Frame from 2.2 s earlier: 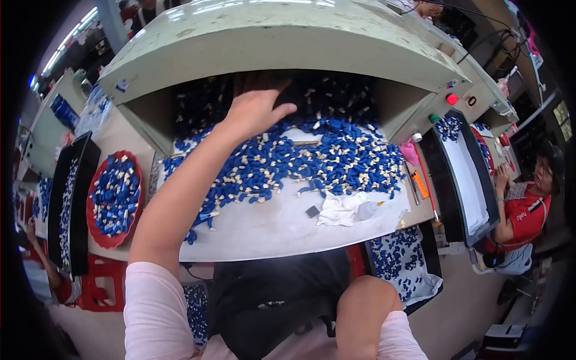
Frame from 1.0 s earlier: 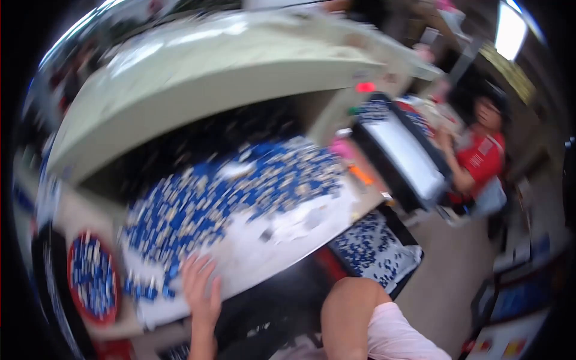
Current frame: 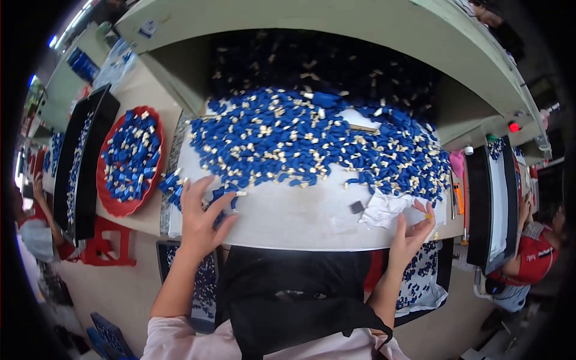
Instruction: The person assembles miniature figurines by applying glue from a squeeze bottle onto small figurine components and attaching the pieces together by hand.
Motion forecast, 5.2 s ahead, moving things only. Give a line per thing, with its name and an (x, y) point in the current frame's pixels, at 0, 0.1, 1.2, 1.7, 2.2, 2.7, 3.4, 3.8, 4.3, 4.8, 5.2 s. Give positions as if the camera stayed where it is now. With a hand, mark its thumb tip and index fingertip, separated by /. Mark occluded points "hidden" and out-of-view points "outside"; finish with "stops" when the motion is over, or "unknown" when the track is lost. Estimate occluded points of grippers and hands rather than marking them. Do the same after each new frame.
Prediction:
translucent glue squeeze bottle with yellow nozzle: (415, 215) (414, 216) (413, 228) (390, 252) (380, 262) (378, 265) (376, 265) (375, 264) stops
blue figurine body with cream neck: hidden hidden (344, 203) (340, 230) (345, 235) (346, 236) (345, 236) (344, 233) stops
left hand: (233, 217)/(229, 195) (243, 196)/(239, 168) (339, 195)/(348, 180) (332, 226)/(347, 215) (338, 231)/(349, 220) (339, 232)/(351, 221) (338, 232)/(350, 221) stops
right hand: (404, 218)/(429, 206) (404, 217)/(423, 206) (410, 235)/(420, 220) (381, 263)/(407, 251) (352, 273)/(392, 261) (350, 274)/(390, 263) (347, 275)/(387, 264) (348, 274)/(385, 264) stops

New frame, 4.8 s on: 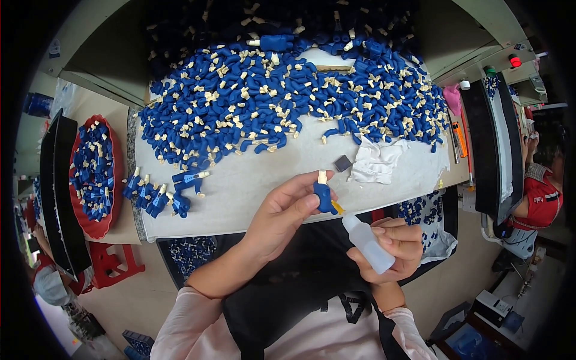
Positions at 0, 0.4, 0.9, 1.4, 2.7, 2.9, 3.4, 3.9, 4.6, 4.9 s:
translucent glue squeeze bottle with yellow nozzle: (367, 243) (365, 243) (369, 242) (381, 244) (412, 207) (422, 189) (419, 169) (408, 185) (373, 201) (369, 202)
blue figurine body with cream neck: (324, 195) (326, 196) (332, 206) (330, 204) (311, 188) (309, 187) (352, 181) (311, 176) (323, 198) (325, 199)
large crumpled white tissue: (375, 161) (375, 161) (375, 161) (375, 161) (375, 161) (375, 161) (368, 165) (302, 164) stops
small white tissue piece: hidden hidden hidden hidden hidden hidden hidden (369, 180) (339, 203) (338, 201)
small dark gray square block: (342, 163) (342, 163) (342, 163) (342, 163) (342, 163) (342, 163) (321, 159) (291, 147) stops
left hand: (318, 197)/(327, 176) (318, 197)/(331, 177) (321, 199)/(337, 183) (319, 198)/(336, 183) (300, 186)/(314, 165) (296, 185)/(308, 163) (339, 176)/(356, 156) (298, 175)/(312, 151) (312, 197)/(325, 175) (316, 200)/(326, 177)
right hand: (341, 253)/(381, 240) (338, 254)/(380, 239) (342, 251)/(384, 237) (348, 254)/(396, 238) (395, 207)/(421, 198) (405, 180)/(417, 173) (403, 162)/(407, 148) (380, 181)/(388, 173) (330, 209)/(342, 198) (330, 207)/(343, 199)

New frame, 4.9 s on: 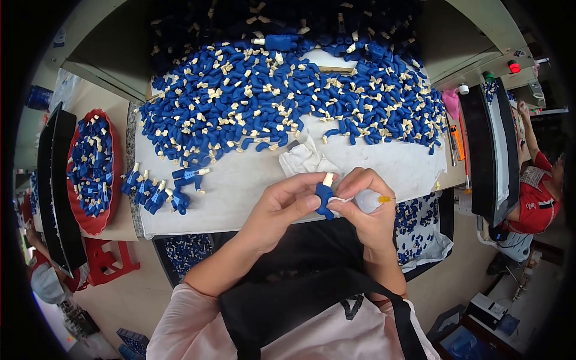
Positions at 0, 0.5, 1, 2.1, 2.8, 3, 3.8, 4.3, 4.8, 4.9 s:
translucent glue squeeze bottle with yellow nozzle: (369, 201) (413, 186) (393, 175) (368, 211) (366, 156) (339, 147) (322, 188) (332, 139) (356, 220) (353, 223)
blue figurine body with cream neck: (325, 198) (322, 199) (311, 198) (325, 209) (301, 196) (291, 214) (272, 227) (271, 195) (304, 202) (304, 203)
large crumpled white tissue: (305, 159) (305, 159) (305, 159) (305, 159) (305, 159) (305, 159) (268, 186) (259, 171) stops
small white tissue piece: (338, 200) (383, 173) (381, 155) (342, 202) (375, 173) (383, 166) stops
blue figurine arm with cream hand: hidden hidden hidden hidden hidden hidden hidden (308, 126) (315, 197) (312, 198)
left hand: (317, 198)/(326, 176) (312, 192)/(328, 177) (295, 192)/(323, 175) (316, 204)/(333, 184) (287, 193)/(306, 171) (277, 207)/(297, 186) (260, 227)/(283, 207) (256, 193)/(275, 173) (291, 199)/(305, 183) (292, 200)/(304, 182)
right hand: (330, 205)/(343, 198) (388, 176)/(401, 171) (380, 170)/(389, 160) (337, 208)/(342, 200) (348, 154)/(353, 139) (339, 152)/(333, 130) (302, 190)/(301, 178) (316, 141)/(322, 131) (321, 206)/(324, 196) (320, 208)/(322, 198)

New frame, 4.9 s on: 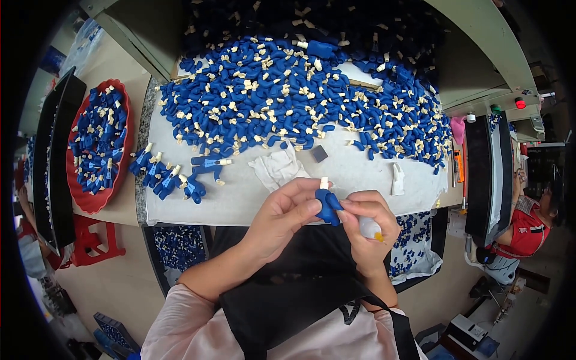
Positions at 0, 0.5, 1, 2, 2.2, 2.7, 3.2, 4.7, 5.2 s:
translucent glue squeeze bottle with yellow nozzle: (370, 229) (360, 235) (342, 254) (342, 259) (341, 257) (349, 244) (349, 251) (401, 256) (398, 241)
blue figurine body with cream neck: (325, 205) (324, 207) (316, 212) (321, 218) (319, 218) (323, 213) (329, 213) (320, 212) (319, 209)
blue figurine arm with cream hand: (334, 202) (331, 206) (325, 212) (313, 223) (312, 224) (315, 210) stops
left hand: (316, 201)/(326, 186) (316, 206)/(324, 187) (310, 219)/(316, 193) (309, 205)/(325, 200) (308, 208)/(323, 199) (308, 197)/(326, 194) (317, 196)/(338, 191) (324, 220)/(327, 199) (321, 216)/(328, 194)
right hand: (339, 212)/(344, 203) (335, 214)/(339, 203) (329, 229)/(328, 217) (317, 240)/(329, 231) (315, 238)/(329, 230) (321, 229)/(336, 216) (331, 235)/(337, 228) (388, 270)/(420, 248) (400, 251)/(413, 231)

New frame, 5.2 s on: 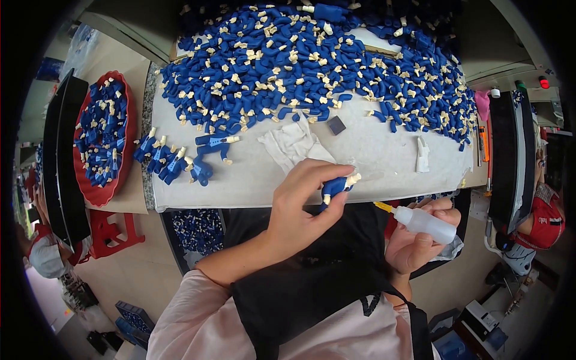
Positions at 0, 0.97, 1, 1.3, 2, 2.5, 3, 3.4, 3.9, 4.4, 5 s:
translucent glue squeeze bottle with yellow nozzle: (423, 224) (395, 243) (395, 243) (394, 243) (395, 243) (393, 242) (395, 242) (394, 239) (416, 153) (416, 151) (410, 215)
blue figurine body with cream neck: (336, 187) (344, 204) (344, 205) (345, 205) (344, 205) (344, 198) (346, 202) (335, 193) (322, 181) (331, 187) (356, 199)
blue figurine arm with cream hand: (329, 190) hidden hidden hidden hidden hidden hidden hidden hidden hidden (347, 187)
blue figurine arm with cream hand: hidden hidden hidden hidden hidden hidden hidden hidden hidden (393, 138) (380, 198)
left hand: (338, 194)/(345, 170) (340, 192)/(357, 180) (340, 192)/(357, 180) (340, 193)/(358, 182) (340, 192)/(355, 181) (341, 191)/(348, 172) (343, 196)/(354, 176) unknown
right hand: (425, 237)/(439, 213) (361, 258)/(413, 239) (361, 259)/(413, 239) (366, 252)/(411, 238) (366, 251)/(411, 239) (362, 250)/(408, 239) (365, 252)/(411, 237) (365, 250)/(410, 235) (403, 157)/(419, 145) (389, 146)/(394, 125) (375, 205)/(385, 193)

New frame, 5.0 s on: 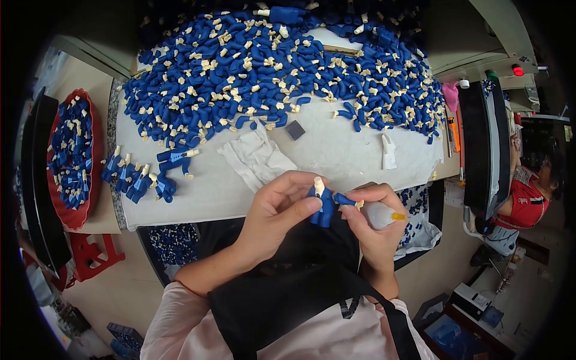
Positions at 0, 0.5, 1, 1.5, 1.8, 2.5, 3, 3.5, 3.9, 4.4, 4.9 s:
translucent glue squeeze bottle with yellow nozzle: (380, 215) (371, 223) (366, 224) (357, 224) (367, 221) (359, 221) (350, 205) (346, 205) (345, 204) (344, 204) (351, 228)
blue figurine body with cream neck: (321, 204) (318, 204) (319, 202) (314, 203) (320, 203) (319, 200) (313, 188) (312, 186) (312, 184) (312, 184) (319, 196)
blue figurine arm with cream hand: (311, 193) (306, 196) (304, 203) (301, 199) (306, 204) (304, 202) (301, 190) (299, 188) (301, 186) (302, 186) hidden
blue figurine arm with cream hand: (347, 201) (339, 203) (338, 204) (331, 203) (335, 203) (330, 200) (323, 187) (321, 184) (320, 183) (320, 183) (312, 183)
left hand: (317, 204)/(321, 182) (316, 208)/(320, 185) (315, 210)/(317, 193) (312, 210)/(316, 192) (311, 212)/(314, 194) (313, 208)/(314, 188) (311, 195)/(310, 179) (309, 190)/(309, 173) (308, 190)/(308, 171) (309, 190)/(310, 174) (306, 189)/(326, 172)
right hand: (342, 208)/(351, 196) (335, 209)/(344, 198) (334, 210)/(341, 200) (330, 211)/(336, 198) (335, 212)/(338, 203) (331, 214)/(338, 201) (326, 202)/(332, 189) (323, 198)/(329, 187) (322, 199)/(328, 186) (322, 198)/(329, 186) (311, 227)/(338, 187)

